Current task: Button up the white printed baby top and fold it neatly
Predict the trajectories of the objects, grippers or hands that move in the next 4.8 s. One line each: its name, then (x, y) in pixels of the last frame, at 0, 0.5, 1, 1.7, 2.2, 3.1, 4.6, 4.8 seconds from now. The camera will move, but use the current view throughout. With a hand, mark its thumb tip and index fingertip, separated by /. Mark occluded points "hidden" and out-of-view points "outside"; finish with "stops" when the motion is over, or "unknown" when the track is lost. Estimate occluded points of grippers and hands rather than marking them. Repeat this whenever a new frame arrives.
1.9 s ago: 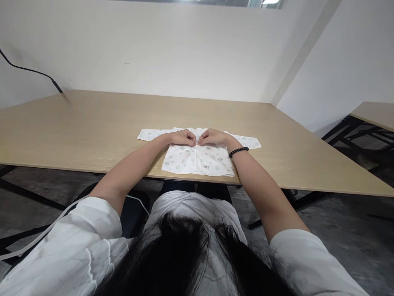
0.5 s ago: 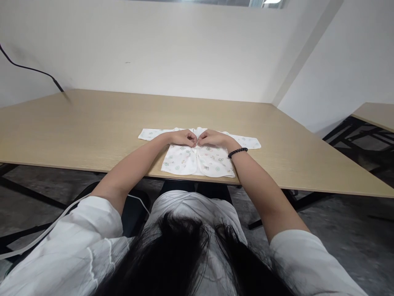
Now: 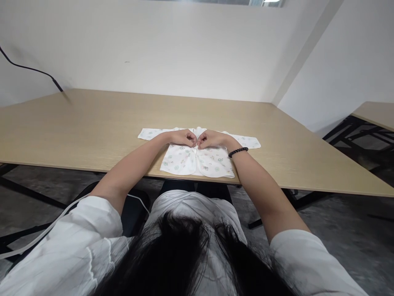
white printed baby top: (197, 152) (197, 152) (197, 151) (196, 147) (195, 145) (196, 147) (197, 145) (196, 143)
left hand: (193, 148)/(193, 148) (192, 149)/(192, 148) (192, 148)/(191, 147) (192, 143)/(192, 139) (193, 140)/(191, 135) (194, 150)/(193, 149) (195, 147)/(194, 146) (197, 140)/(198, 130)

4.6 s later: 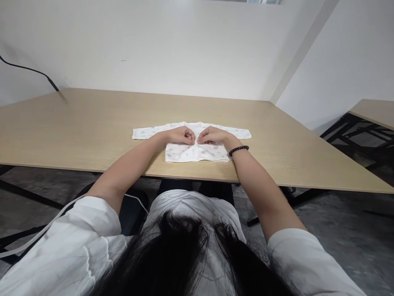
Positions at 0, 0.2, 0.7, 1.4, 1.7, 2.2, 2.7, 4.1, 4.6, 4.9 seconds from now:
white printed baby top: (196, 144) (194, 142) (194, 143) (195, 144) (192, 145) (192, 110) (194, 136) (193, 140) stops
left hand: (193, 146)/(193, 145) (195, 139)/(196, 129) (194, 139)/(192, 127) (174, 132)/(170, 129) (169, 134)/(171, 131) (161, 114)/(170, 103) (168, 133)/(165, 141) (183, 128)/(180, 121) (170, 136)/(167, 130) unknown
right hand: (199, 145)/(202, 145) (197, 147)/(205, 145) (201, 159)/(206, 148) (221, 133)/(219, 127) (223, 135)/(218, 133) (226, 122)/(221, 111) (221, 126)/(233, 137) (208, 136)/(212, 133) (229, 145)/(235, 139) (238, 140)/(244, 140)

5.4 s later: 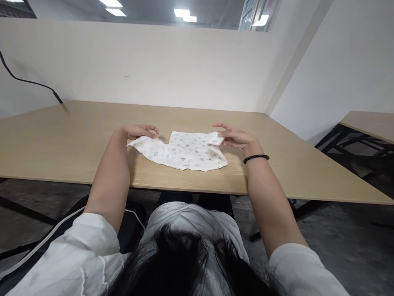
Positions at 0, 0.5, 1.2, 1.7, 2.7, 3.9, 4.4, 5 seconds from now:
left hand: (157, 139)/(159, 137) (170, 129)/(177, 122) (184, 149)/(183, 150) (188, 143)/(178, 147) (193, 145)/(190, 147) (188, 150)/(182, 151) (182, 151)/(182, 148) (188, 158)/(188, 142)
right hand: (218, 136)/(214, 128) (203, 149)/(202, 149) (200, 148)/(198, 140) (201, 148)/(198, 143) (197, 147)/(202, 146) (199, 141)/(201, 141) (195, 151)/(197, 149) (201, 150)/(200, 150)

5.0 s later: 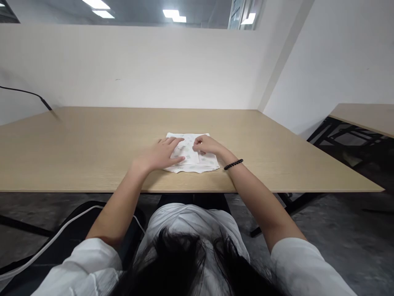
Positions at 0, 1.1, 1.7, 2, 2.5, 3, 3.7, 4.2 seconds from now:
white printed baby top: (190, 154) (191, 174) (191, 155) (190, 160) stops
left hand: (184, 159)/(184, 143) (156, 189)/(169, 185) (170, 153)/(163, 149) (170, 163)/(160, 147) (166, 161)/(168, 160) (191, 169)/(185, 157) (185, 163)/(182, 154) (161, 163)/(157, 156)
right hand: (197, 150)/(196, 151) (230, 186)/(221, 185) (216, 151)/(219, 152) (218, 161)/(219, 156) (221, 163)/(216, 162) (200, 164)/(202, 153) (192, 163)/(197, 153) (220, 163)/(222, 157)

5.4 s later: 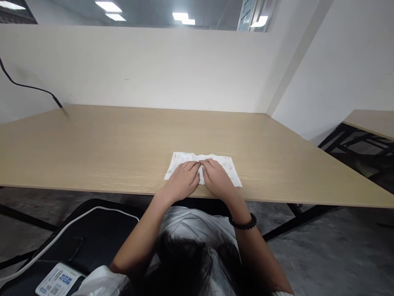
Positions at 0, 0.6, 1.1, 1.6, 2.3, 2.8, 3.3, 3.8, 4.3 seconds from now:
white printed baby top: (202, 168) (195, 227) (191, 231) (187, 234) (185, 237) (191, 231) (202, 230) (208, 228) (214, 234)
left hand: (199, 175)/(203, 167) (196, 215)/(194, 217) (198, 217)/(197, 219) (198, 214)/(197, 219) (197, 208)/(191, 217) (192, 208)/(188, 216) (204, 228)/(204, 227) (203, 232)/(198, 227) (182, 214)/(184, 219)
right hand: (205, 170)/(197, 165) (200, 210)/(200, 216) (200, 213)/(198, 213) (200, 222)/(197, 220) (194, 224)/(192, 228) (202, 225)/(203, 222) (206, 216)/(206, 218) (218, 210)/(217, 217) (248, 212)/(245, 224)

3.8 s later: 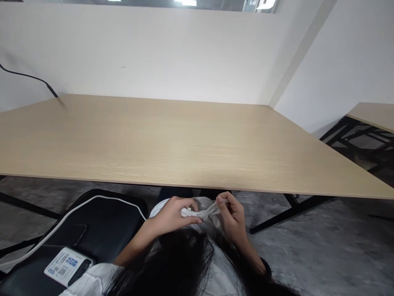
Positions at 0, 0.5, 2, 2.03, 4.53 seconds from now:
left hand: (202, 220)/(197, 215) (181, 203)/(183, 208) (203, 229)/(205, 233) (204, 228)/(204, 233) (187, 214)/(187, 205)
right hand: (217, 200)/(216, 206) (247, 202)/(243, 213) (210, 238)/(205, 240) (210, 237)/(206, 239) (220, 226)/(214, 218)

